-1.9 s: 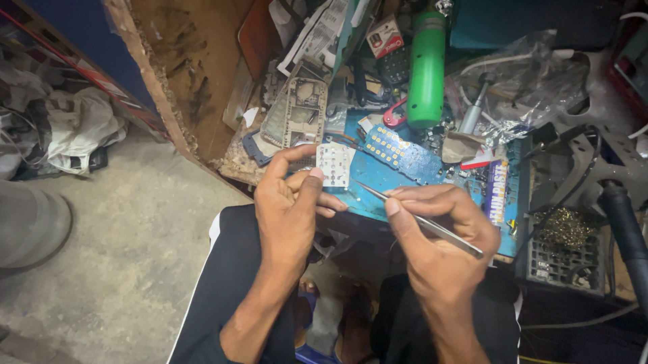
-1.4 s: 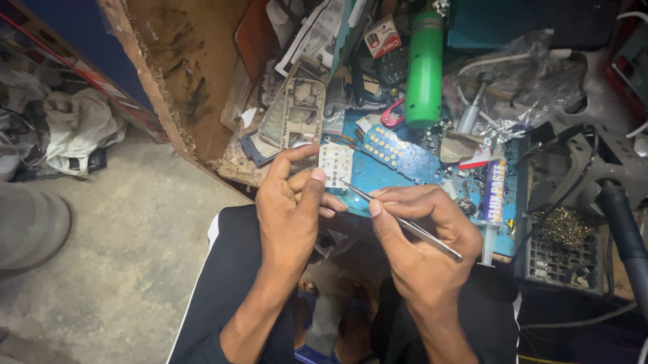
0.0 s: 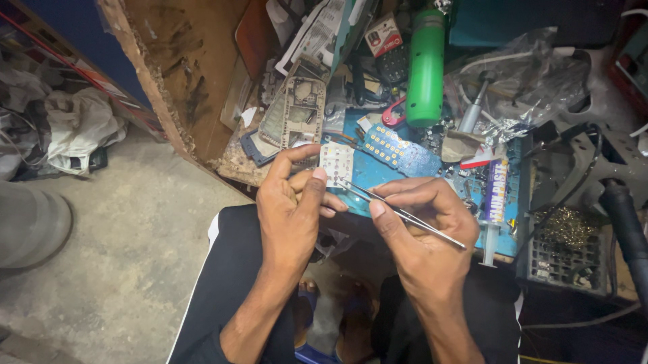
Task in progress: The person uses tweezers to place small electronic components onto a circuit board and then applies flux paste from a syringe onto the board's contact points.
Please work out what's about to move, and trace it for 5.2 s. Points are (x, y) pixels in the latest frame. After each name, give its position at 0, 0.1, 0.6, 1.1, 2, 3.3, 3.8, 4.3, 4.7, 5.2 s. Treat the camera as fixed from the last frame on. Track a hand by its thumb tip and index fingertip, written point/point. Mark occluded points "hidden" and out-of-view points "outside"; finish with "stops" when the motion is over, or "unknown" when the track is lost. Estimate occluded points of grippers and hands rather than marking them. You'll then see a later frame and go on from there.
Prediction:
left hand: (322, 169)/(320, 151) (323, 170)/(320, 151) (330, 174)/(322, 149) (325, 169)/(323, 163) (338, 180)/(327, 161) (328, 175)/(330, 155) (322, 175)/(320, 140) (320, 174)/(319, 145) stops

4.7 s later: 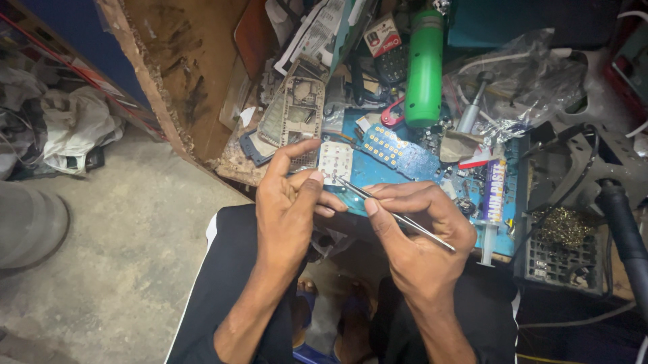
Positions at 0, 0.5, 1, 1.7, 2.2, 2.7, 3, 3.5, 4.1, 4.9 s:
metal tweezers: (397, 214) (396, 214) (394, 214) (386, 214) (387, 205) stops
right hand: (371, 204)/(385, 207) (369, 205)/(384, 207) (368, 205)/(383, 207) (362, 207)/(376, 204) (362, 200)/(377, 197) (364, 201)/(378, 196) (361, 206)/(374, 198) (364, 202)/(376, 197) stops

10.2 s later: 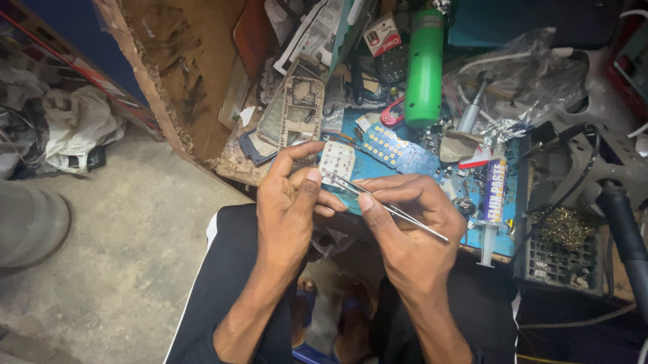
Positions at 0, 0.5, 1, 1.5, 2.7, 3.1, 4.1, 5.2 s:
white keypad dome sheet: (337, 164) (337, 164) (335, 165) (317, 156) (335, 159) (336, 157) (327, 157) (326, 160)
metal tweezers: (389, 206) (388, 206) (425, 207) (434, 212) (430, 210) (427, 209) (433, 215) (428, 222)
left hand: (316, 169)/(321, 148) (317, 168)/(321, 148) (315, 168)/(319, 147) (296, 165)/(297, 142) (314, 162)/(315, 145) (315, 163)/(316, 145) (310, 164)/(303, 145) (306, 165)/(303, 148)
right hand: (365, 197)/(377, 197) (363, 197)/(377, 197) (405, 191)/(420, 193) (412, 195)/(425, 195) (408, 193)/(419, 193) (406, 191)/(418, 192) (406, 204)/(419, 199) (401, 218)/(407, 212)

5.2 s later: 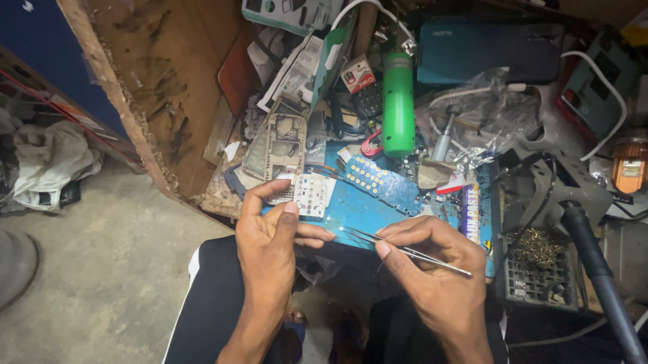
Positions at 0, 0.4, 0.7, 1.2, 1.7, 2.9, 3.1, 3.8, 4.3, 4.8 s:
metal tweezers: (408, 251) (405, 251) (408, 251) (417, 250) (395, 233) (390, 223) (392, 223) (385, 235) stops
right hand: (383, 248)/(388, 242) (381, 249)/(385, 243) (382, 244)/(388, 240) (388, 240)/(395, 239) (371, 223)/(378, 221) (369, 211)/(374, 219) (372, 210)/(375, 218) (362, 230)/(372, 227) (360, 230)/(368, 227) (357, 229)/(367, 227)

